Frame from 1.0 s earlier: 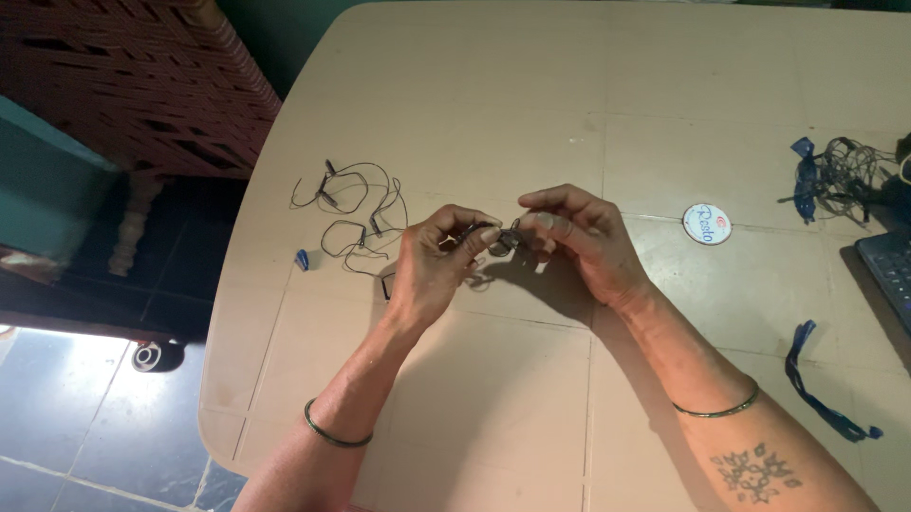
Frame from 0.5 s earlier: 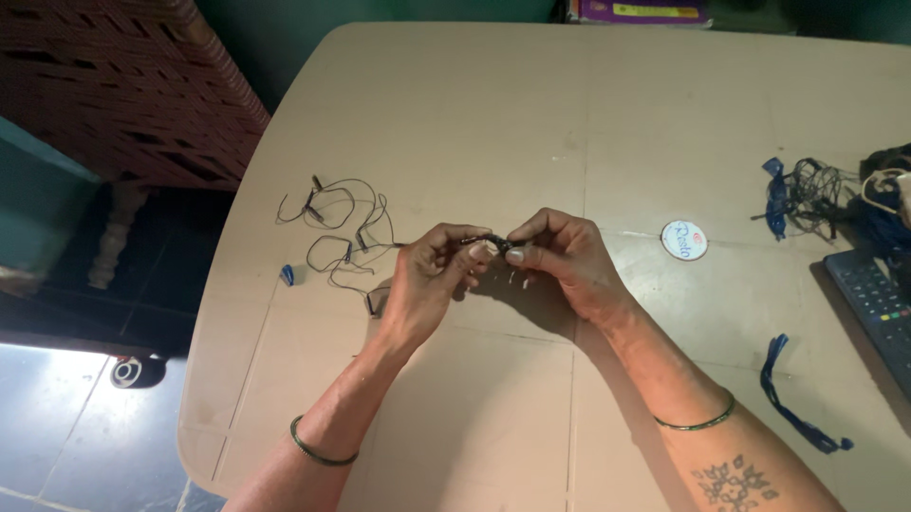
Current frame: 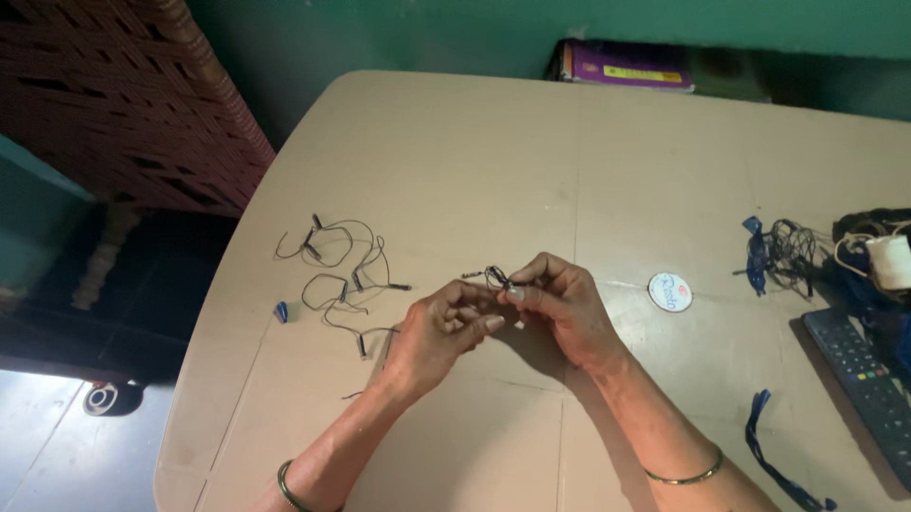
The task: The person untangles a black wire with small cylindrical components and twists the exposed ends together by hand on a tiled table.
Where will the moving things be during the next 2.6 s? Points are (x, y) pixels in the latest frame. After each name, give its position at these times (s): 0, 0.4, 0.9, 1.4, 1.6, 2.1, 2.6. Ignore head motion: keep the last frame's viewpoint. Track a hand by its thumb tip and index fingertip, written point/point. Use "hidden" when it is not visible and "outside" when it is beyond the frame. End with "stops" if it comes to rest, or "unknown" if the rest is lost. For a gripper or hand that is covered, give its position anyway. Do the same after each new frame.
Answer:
small bundle of black wire with cylindrical components: (497, 280) (495, 287) (495, 284) (496, 286) (488, 298) (477, 322) (492, 286)
left hand: (499, 321)/(494, 303) (496, 318)/(479, 290) (496, 315)/(483, 293) (476, 333)/(493, 317) (473, 328)/(485, 317) (466, 307)/(474, 293) (478, 328)/(490, 312)
right hand: (514, 290)/(517, 285) (515, 296)/(518, 292) (515, 293)/(518, 290) (512, 287)/(514, 286) (507, 302)/(494, 295) (493, 326)/(489, 323) (516, 289)/(510, 284)

